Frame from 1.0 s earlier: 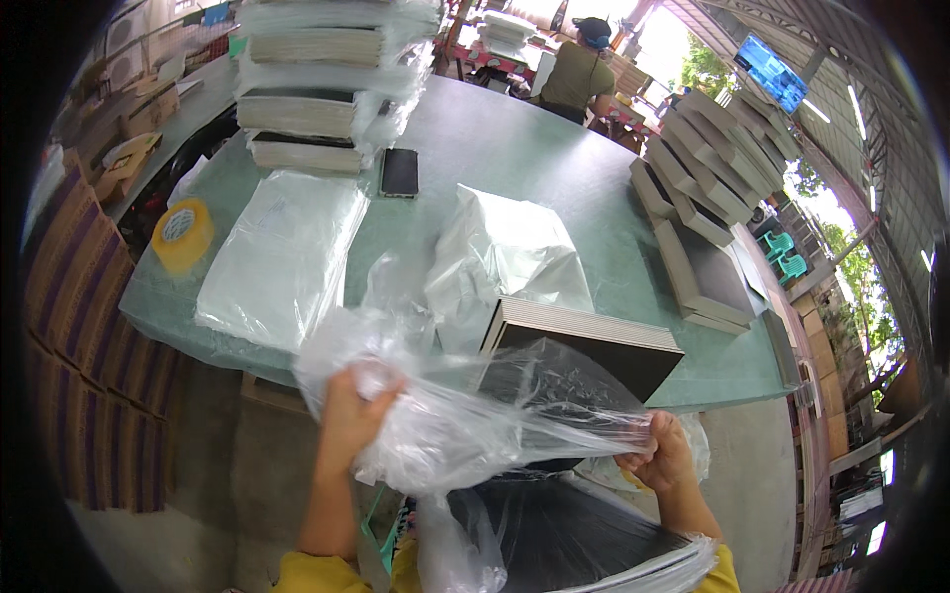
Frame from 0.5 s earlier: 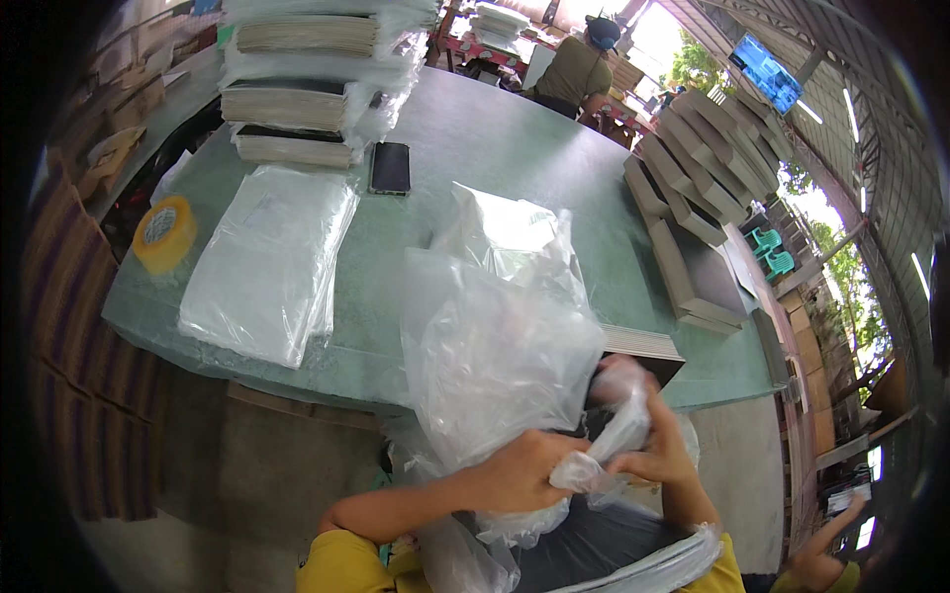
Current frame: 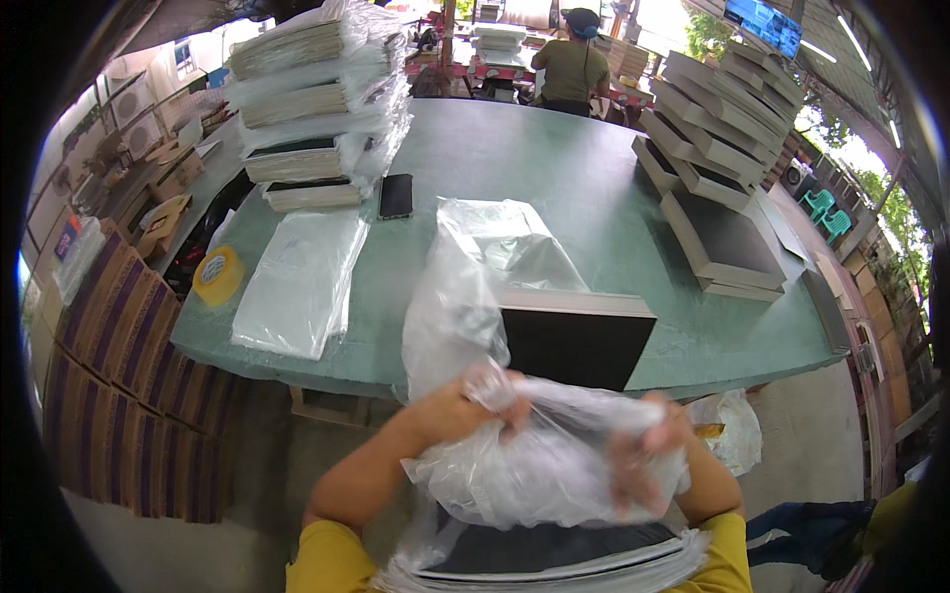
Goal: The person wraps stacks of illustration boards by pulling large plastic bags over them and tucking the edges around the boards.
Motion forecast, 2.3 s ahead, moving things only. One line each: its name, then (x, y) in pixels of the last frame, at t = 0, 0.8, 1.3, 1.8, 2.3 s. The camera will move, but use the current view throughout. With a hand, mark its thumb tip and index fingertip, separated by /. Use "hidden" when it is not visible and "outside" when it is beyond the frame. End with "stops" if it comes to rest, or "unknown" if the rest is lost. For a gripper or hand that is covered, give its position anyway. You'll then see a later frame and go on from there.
clear plastic bag: (527, 437) (483, 379) (483, 378) (505, 420) (489, 489)
black and white illustration board: (567, 363) (567, 363) (567, 363) (552, 441) (524, 485)
left hand: (517, 408)/(524, 418) (445, 453)/(449, 435) (388, 353)/(408, 306) (426, 408)/(440, 379) (444, 461)/(438, 454)
right hand: (621, 479)/(611, 500) (634, 444)/(626, 433) (659, 362)/(643, 317) (688, 416)/(687, 389) (592, 454)/(591, 452)

